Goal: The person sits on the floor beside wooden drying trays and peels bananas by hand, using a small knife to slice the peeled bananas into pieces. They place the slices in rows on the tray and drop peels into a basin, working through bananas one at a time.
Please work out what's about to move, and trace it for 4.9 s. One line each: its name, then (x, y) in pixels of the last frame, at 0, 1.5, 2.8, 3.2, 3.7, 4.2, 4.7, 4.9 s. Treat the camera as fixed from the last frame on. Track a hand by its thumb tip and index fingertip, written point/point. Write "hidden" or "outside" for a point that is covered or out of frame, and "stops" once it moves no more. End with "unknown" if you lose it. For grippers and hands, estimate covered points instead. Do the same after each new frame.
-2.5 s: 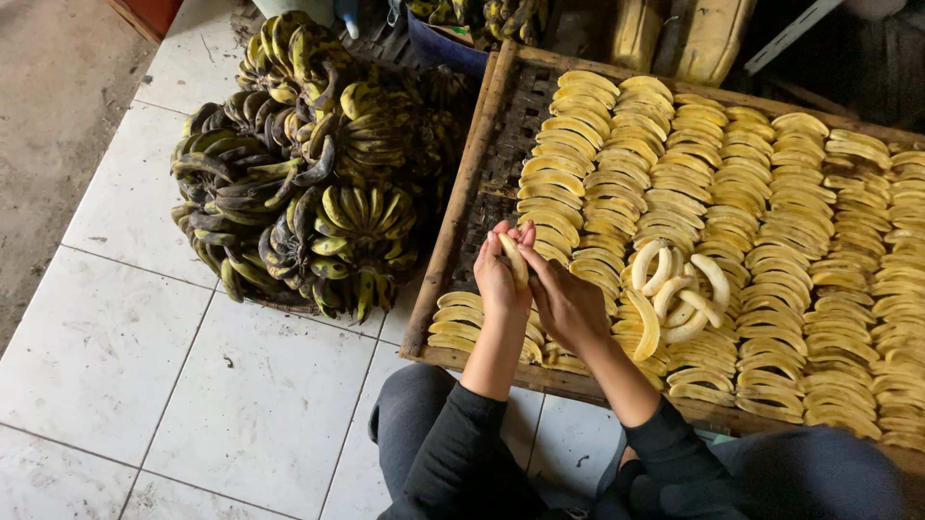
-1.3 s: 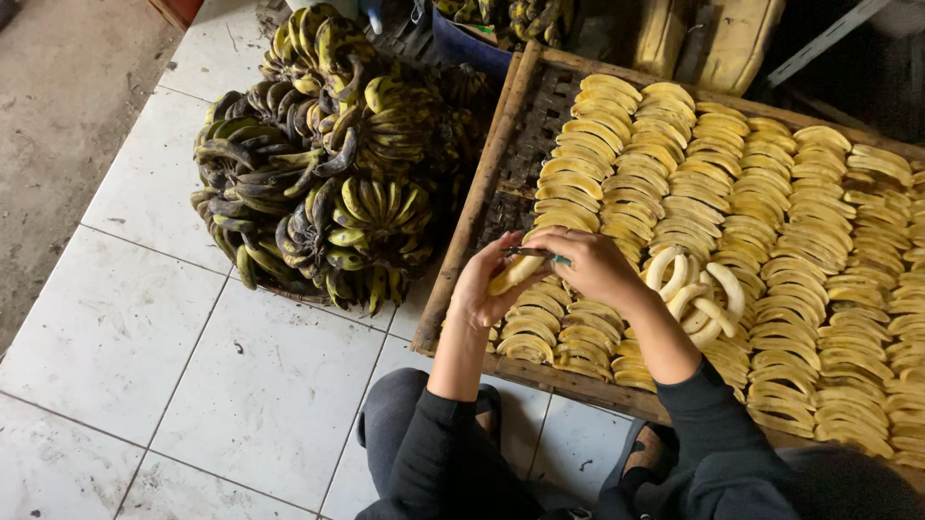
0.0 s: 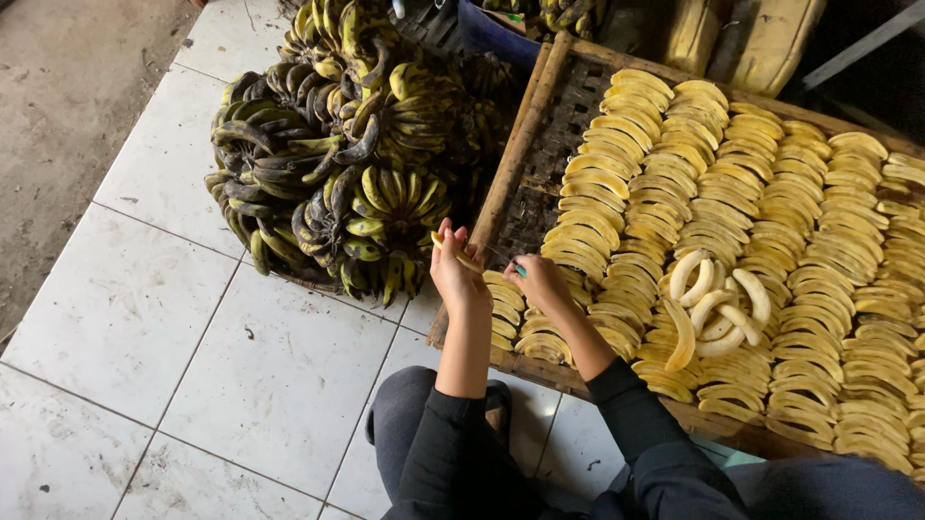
small knife with teal handle: (513, 266) (526, 250) (707, 296) (693, 303) (580, 308) (573, 303) hidden hidden
peeled banana: (460, 254) (502, 268) hidden hidden hidden hidden hidden hidden
peeled banana: (707, 303) (707, 303) hidden (651, 274) (554, 256) (554, 263) (555, 274) (561, 281)
left hand: (447, 231)/(446, 222) (457, 236)/(452, 226) (541, 234)/(546, 229) (612, 260)/(613, 251) (509, 229)/(526, 225) (505, 232)/(523, 233) (518, 237)/(536, 240) (534, 238)/(551, 243)
right hand: (501, 272)/(511, 271) (512, 264)/(516, 263) (674, 297)/(710, 299) (669, 299)/(666, 290) (591, 326)/(591, 289) (580, 314)/(577, 275) (572, 286)/(565, 255) (574, 279)/(568, 250)

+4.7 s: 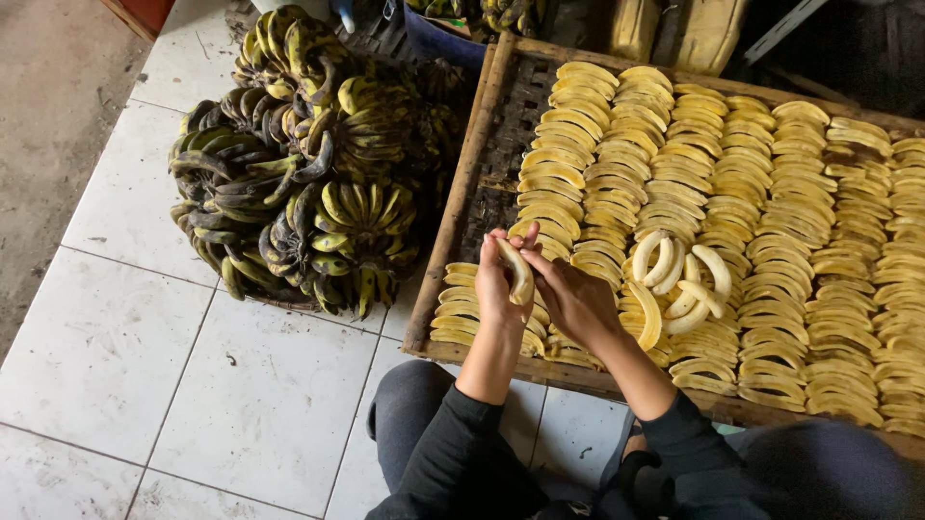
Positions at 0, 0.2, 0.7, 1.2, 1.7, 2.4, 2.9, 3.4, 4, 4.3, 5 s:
small knife with teal handle: hidden hidden hidden (548, 208) (500, 259) (496, 241) (496, 241) (496, 218) (500, 230) (669, 256) (718, 299)
peeled banana: (517, 269) (525, 275) (530, 272) (524, 266) (467, 271) (437, 270) (445, 269) (482, 236) hidden hidden hidden
left hand: (484, 236)/(501, 237) (500, 236)/(516, 239) (510, 243)/(529, 232) (492, 224)/(521, 204) (449, 231)/(474, 221) (406, 249)/(405, 235) (416, 241)/(415, 229) (431, 226)/(425, 231) (429, 237)/(421, 235) (463, 227)/(467, 220) (562, 251)/(570, 248)
right hand: (537, 279)/(527, 249) (538, 272)/(529, 244) (544, 259)/(542, 235) (541, 224)/(548, 179) (503, 260)/(488, 247) (478, 248)/(485, 250) (476, 241)/(479, 238) (472, 228)/(475, 229) (483, 229)/(483, 224) (647, 252)/(660, 253) (684, 294)/(700, 293)

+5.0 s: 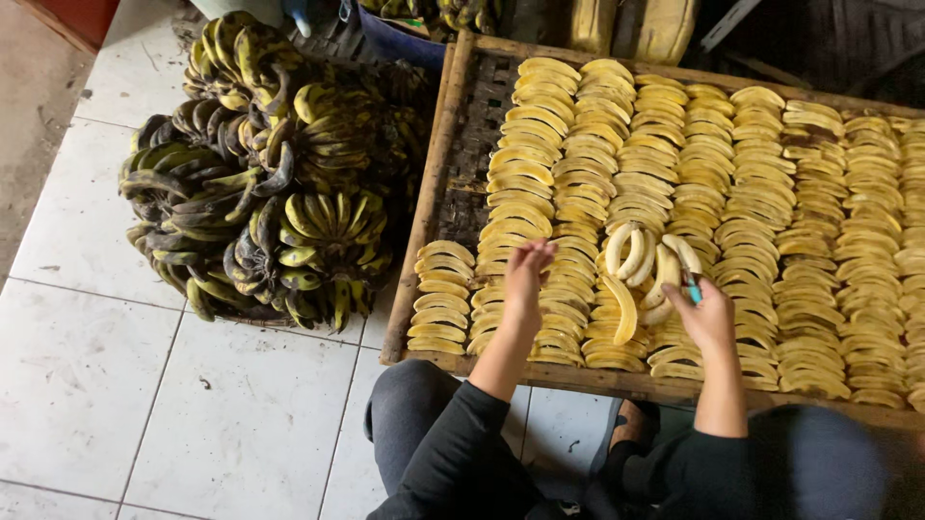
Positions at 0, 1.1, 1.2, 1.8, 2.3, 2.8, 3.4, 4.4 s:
small knife with teal handle: (691, 285) (504, 293) (507, 293) (509, 257) (511, 230) (492, 249) (449, 217) (470, 195)
peeled banana: hidden (470, 255) (473, 255) (490, 262) (495, 258) (460, 268) (412, 273) (455, 215)
left hand: (537, 248)/(545, 244) (434, 226)/(456, 226) (437, 225)/(459, 227) (460, 226)/(476, 232) (458, 225)/(495, 204) (460, 231)/(474, 229) (392, 255)/(375, 247) (386, 231)/(374, 233)
right hand: (658, 282)/(673, 280) (516, 304)/(505, 274) (515, 303)/(506, 272) (508, 270)/(497, 238) (516, 232)/(510, 204) (489, 257)/(469, 242) (436, 233)/(442, 224) (448, 212)/(451, 205)

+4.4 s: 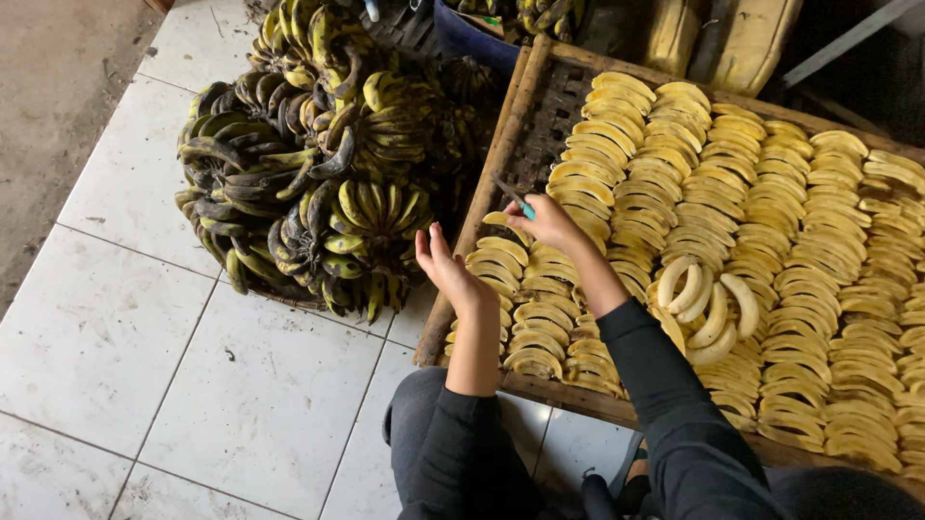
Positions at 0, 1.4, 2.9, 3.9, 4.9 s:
small knife with teal handle: (520, 204) (668, 332) (674, 273) hidden hidden
peeled banana: (691, 287) (691, 287) hidden (573, 256) (569, 256)
long yellow banana slice: (672, 329) (656, 338) hidden (699, 336) (699, 336)
left hand: (433, 229)/(419, 229) (553, 233)/(556, 224) (614, 261)/(616, 256) (547, 215)/(560, 220) (538, 218)/(555, 219)
right hand: (496, 218)/(498, 211) (639, 335)/(666, 338) (664, 284)/(685, 276) (613, 292)/(617, 260) (586, 291)/(587, 257)

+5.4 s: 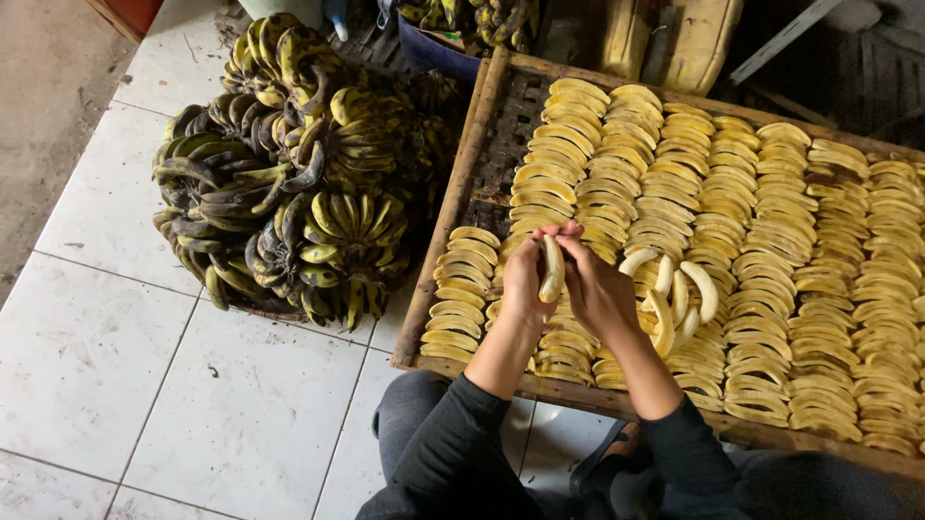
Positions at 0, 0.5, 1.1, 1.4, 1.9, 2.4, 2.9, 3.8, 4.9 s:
small knife with teal handle: hidden (618, 215) (530, 171) (492, 201) (497, 195) (502, 184) (491, 197) (672, 321) (536, 167)
peeled banana: (552, 267) (585, 254) (488, 253) (439, 255) (451, 255) (489, 207) (483, 217) hidden hidden
long yellow banana slice: (662, 322) (662, 322) (662, 322) (662, 322) (662, 322) (662, 322) (662, 322) (654, 316) (506, 171)
left hand: (536, 234)/(554, 230) (592, 250)/(596, 220) (471, 221)/(484, 213) (405, 228)/(407, 210) (419, 223)/(425, 206) (416, 211)/(417, 207) (414, 221)/(408, 216) (488, 217)/(493, 212) (418, 222)/(421, 212)
right hand: (567, 267)/(565, 239) (624, 234)/(637, 192) (513, 180)/(509, 179) (471, 202)/(478, 201) (479, 202)/(487, 198) (478, 201)/(478, 194) (470, 203)/(478, 201) (641, 320)/(668, 323) (510, 160)/(523, 159)

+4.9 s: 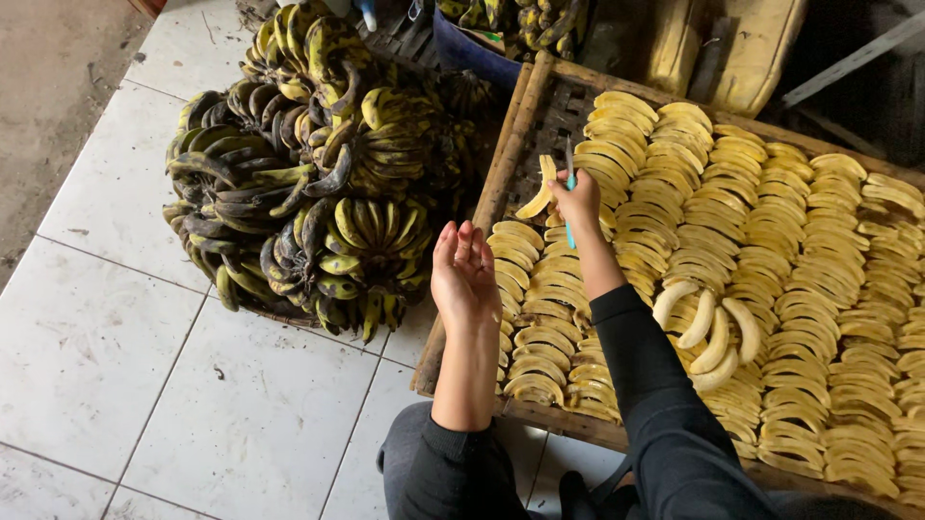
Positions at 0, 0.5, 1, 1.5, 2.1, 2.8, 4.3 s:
small knife with teal handle: (569, 181) (561, 171) (597, 196) (687, 338) (646, 320) (579, 345) hidden
peeled banana: (701, 318) (701, 318) (701, 318) (698, 315) (630, 294) (573, 287) (564, 294)
long yellow banana slice: (543, 188) (543, 195) (563, 193) (643, 354) (643, 354) (643, 354) hidden
left hand: (446, 236)/(449, 225) (452, 238)/(456, 226) (476, 230)/(484, 226) (512, 238)/(520, 235) (601, 264)/(597, 244) (515, 235)/(535, 231) (535, 245)/(565, 231)
right hand: (542, 172)/(555, 171) (532, 184)/(556, 172) (569, 173)/(582, 178) (662, 327)/(668, 334) (617, 317)/(616, 333) (592, 362)/(591, 326) (573, 273)/(580, 245)

